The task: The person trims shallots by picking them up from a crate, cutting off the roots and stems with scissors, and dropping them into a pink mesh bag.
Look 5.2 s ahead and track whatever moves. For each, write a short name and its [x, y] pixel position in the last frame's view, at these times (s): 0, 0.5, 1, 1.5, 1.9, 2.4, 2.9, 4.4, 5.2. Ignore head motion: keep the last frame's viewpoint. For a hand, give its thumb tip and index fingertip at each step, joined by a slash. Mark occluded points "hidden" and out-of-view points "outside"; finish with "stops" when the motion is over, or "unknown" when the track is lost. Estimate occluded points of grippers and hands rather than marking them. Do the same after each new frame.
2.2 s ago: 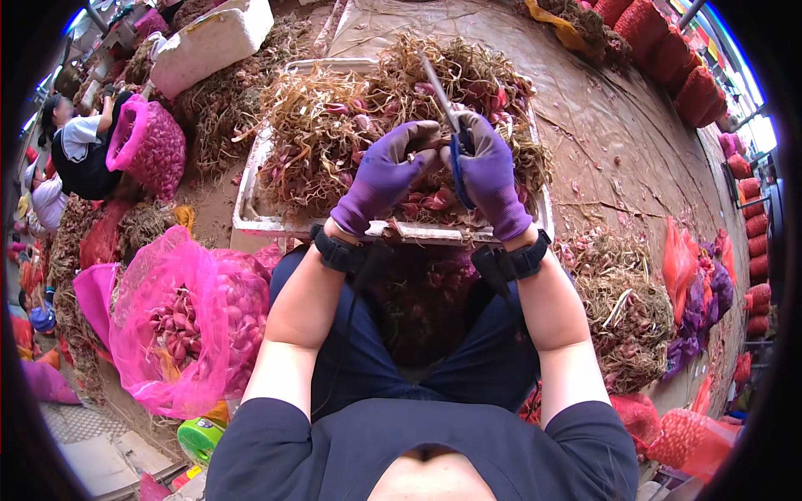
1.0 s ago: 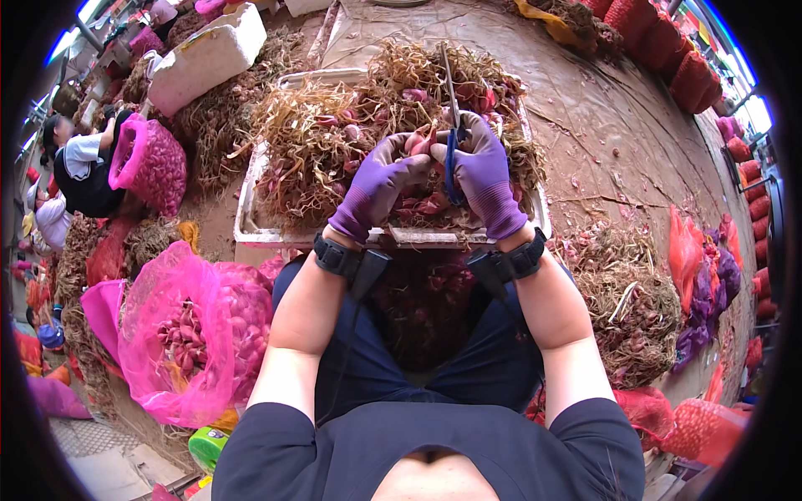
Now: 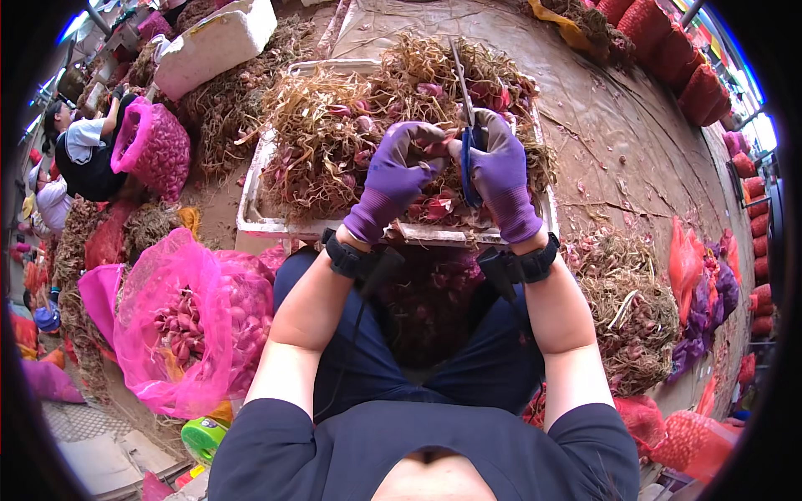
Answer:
blue-handled scissors: [470, 123] [476, 123] [473, 121] [466, 125] [482, 120] [485, 121] [481, 119] [451, 156] [472, 129]
small cluster of red shallots: [434, 145] [441, 137] [436, 138] [423, 144] [443, 140] [438, 147] [373, 124] [400, 135] [431, 148]
left hand: [442, 159]/[437, 131] [439, 153]/[433, 145] [415, 144]/[424, 126] [414, 145]/[416, 128] [446, 155]/[455, 144] [441, 158]/[440, 138] [346, 105]/[371, 113] [381, 112]/[405, 106] [449, 174]/[432, 103]
right hand: [450, 140]/[459, 116] [458, 135]/[462, 115] [450, 146]/[454, 114] [445, 137]/[446, 120] [456, 135]/[468, 110] [458, 137]/[468, 108] [453, 142]/[474, 116] [423, 169]/[431, 165] [451, 148]/[461, 125]

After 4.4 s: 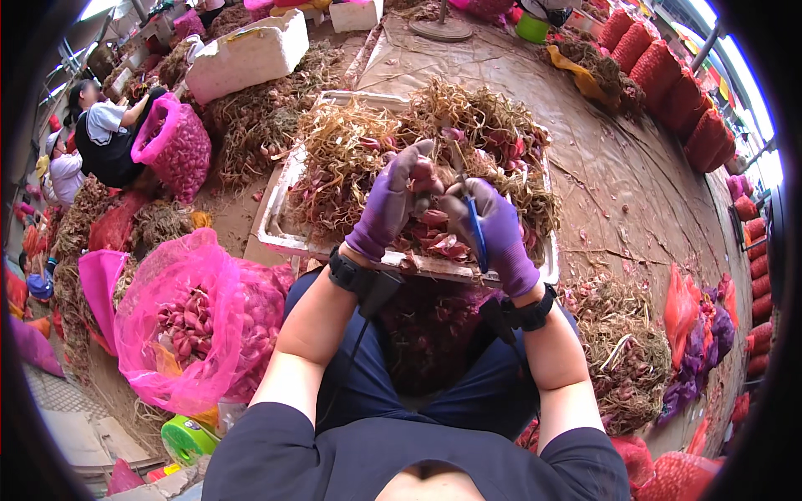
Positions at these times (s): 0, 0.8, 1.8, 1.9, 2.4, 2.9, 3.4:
blue-handled scissors: [467, 197] [489, 173] [512, 168] [509, 164] [473, 178] [502, 179] [485, 172]
small cluster of red shallots: [424, 173] [451, 188] [463, 180] [464, 177] [449, 192] [445, 186] [456, 189]
left hand: [410, 149]/[430, 147] [464, 213]/[456, 146] [455, 192]/[463, 184] [455, 182]/[466, 182] [436, 187]/[446, 168] [441, 189]/[445, 154] [452, 193]/[454, 153]
right hand: [442, 206]/[449, 203] [468, 189]/[479, 169] [477, 181]/[496, 158] [475, 184]/[496, 157] [442, 198]/[463, 175] [468, 187]/[483, 168] [457, 204]/[469, 161]

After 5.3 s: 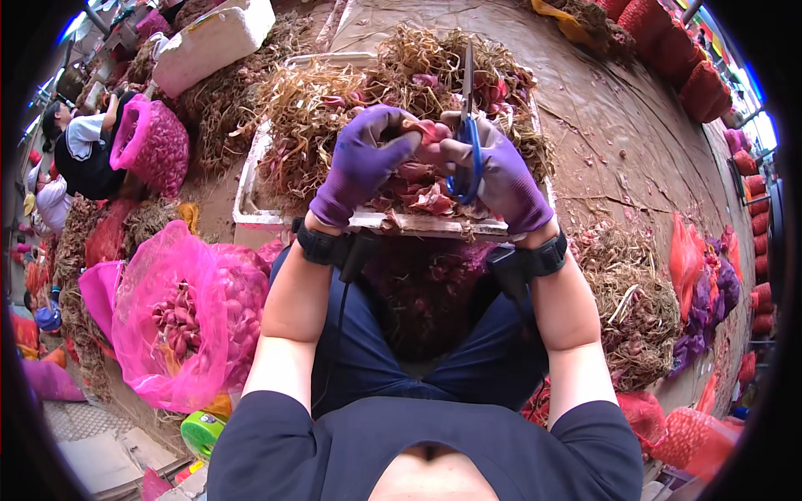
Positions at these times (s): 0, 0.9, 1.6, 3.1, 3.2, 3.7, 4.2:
blue-handled scissors: [467, 119] [475, 116] [483, 114] [473, 118] [481, 115] [468, 117] [487, 109]
left hand: [416, 140]/[415, 129] [428, 140]/[432, 135] [420, 135]/[421, 126] [447, 153]/[446, 130] [447, 149]/[450, 126] [406, 120]/[426, 110] [430, 134]/[438, 109]
right hand: [444, 142]/[443, 126] [457, 133]/[452, 110] [453, 127]/[467, 105] [447, 134]/[462, 109] [453, 131]/[466, 108] [439, 137]/[455, 109] [457, 131]/[463, 101]

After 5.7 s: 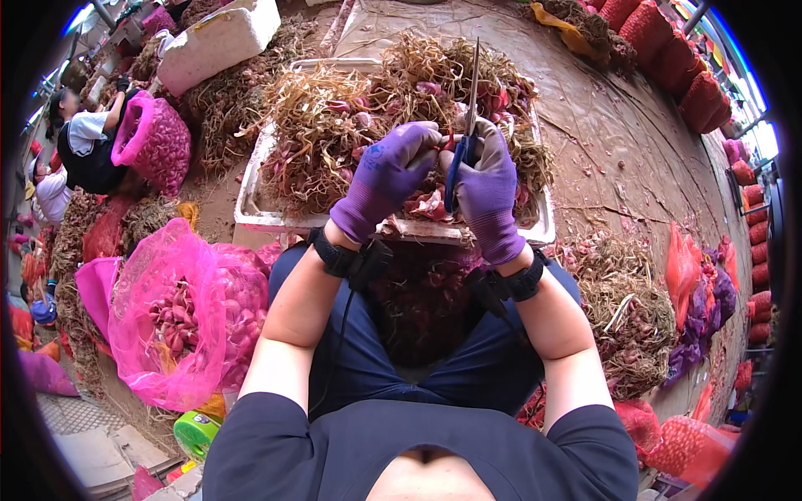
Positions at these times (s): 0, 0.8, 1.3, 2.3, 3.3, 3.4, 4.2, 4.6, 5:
blue-handled scissors: [469, 130] [456, 132] [469, 129] [486, 134] [462, 136] [462, 135] [444, 137] [443, 141] [497, 128]
small cluster of red shallots: [439, 145] [414, 153] [427, 147] [441, 159] [434, 174] [432, 178] [425, 158] [424, 157] [447, 144]
left hand: [435, 153]/[436, 137] [393, 126]/[396, 126] [412, 130]/[424, 134] [430, 162]/[438, 155] [424, 163]/[433, 160] [422, 170]/[435, 163] [420, 147]/[424, 146] [421, 157]/[418, 135] [414, 161]/[412, 130]
right hand: [442, 153]/[461, 120] [428, 158]/[441, 123] [452, 145]/[445, 130] [461, 151]/[463, 128] [453, 171]/[444, 146] [451, 162]/[444, 140] [436, 161]/[448, 126] [436, 165]/[450, 129] [472, 141]/[481, 119]

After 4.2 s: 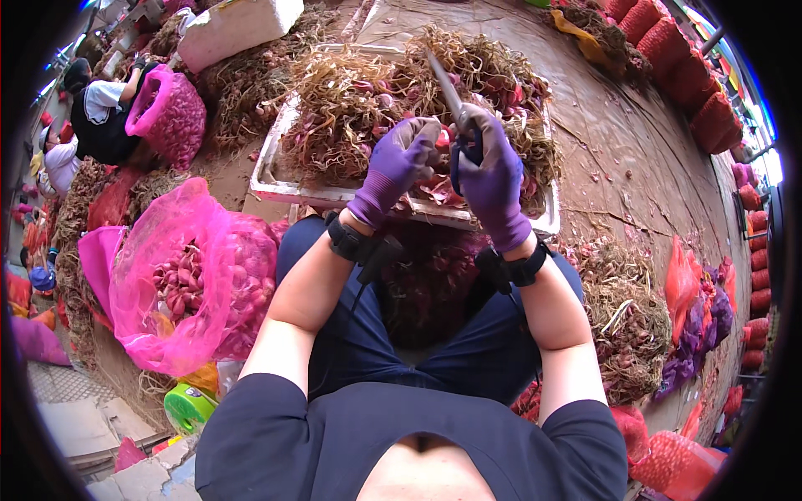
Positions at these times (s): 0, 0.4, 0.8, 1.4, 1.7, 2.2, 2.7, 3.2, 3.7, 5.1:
blue-handled scissors: [461, 120] [460, 125] [511, 118] [485, 125] [479, 125] [515, 125] [494, 130] [480, 120] stops
small cluster of red shallots: [441, 140] [441, 139] [462, 130] [444, 145] [441, 149] [469, 125] [453, 141] [437, 147] [450, 144] hidden
left hand: [437, 129]/[440, 130] [438, 139]/[435, 119] [430, 144]/[429, 114] [446, 157]/[448, 149] [441, 156]/[443, 148] [437, 148]/[438, 138] [446, 144]/[456, 144] [420, 133]/[434, 150] [445, 158]/[449, 135] [169, 260]/[151, 249]
right hand: [452, 143]/[465, 110] [452, 147]/[467, 113] [486, 128]/[496, 110] [464, 137]/[465, 123] [456, 142]/[462, 122] [491, 128]/[486, 116] [474, 137]/[472, 127] [461, 139]/[463, 118] [459, 142]/[468, 124] [473, 120]/[464, 116]

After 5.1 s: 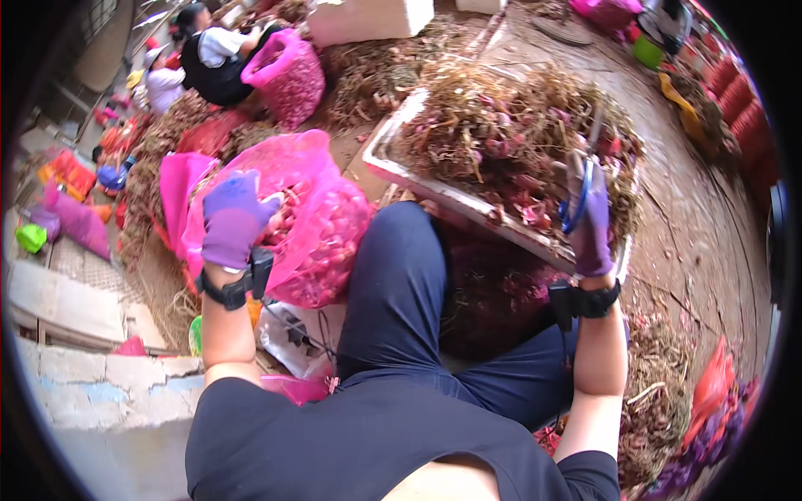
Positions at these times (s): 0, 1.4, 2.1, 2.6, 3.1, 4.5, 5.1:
blue-handled scissors: [588, 165] [581, 165] [534, 176] [501, 124] [528, 133] [481, 138] [513, 164]
bunch of shallots with dry stems: [461, 119] [493, 88] [461, 114] [483, 100] [508, 113] [478, 98] [483, 113]
left hand: [276, 187]/[261, 171] [511, 47]/[483, 24] [428, 122]/[420, 103] [472, 134]/[457, 120] [476, 107]/[485, 113] [456, 93]/[456, 76] [419, 93]/[417, 75]
right hand: [580, 160]/[573, 155] [563, 161]/[562, 163] [524, 174]/[523, 177] [485, 122]/[490, 146] [523, 122]/[515, 137] [485, 119]/[458, 154] [511, 168]/[494, 180]

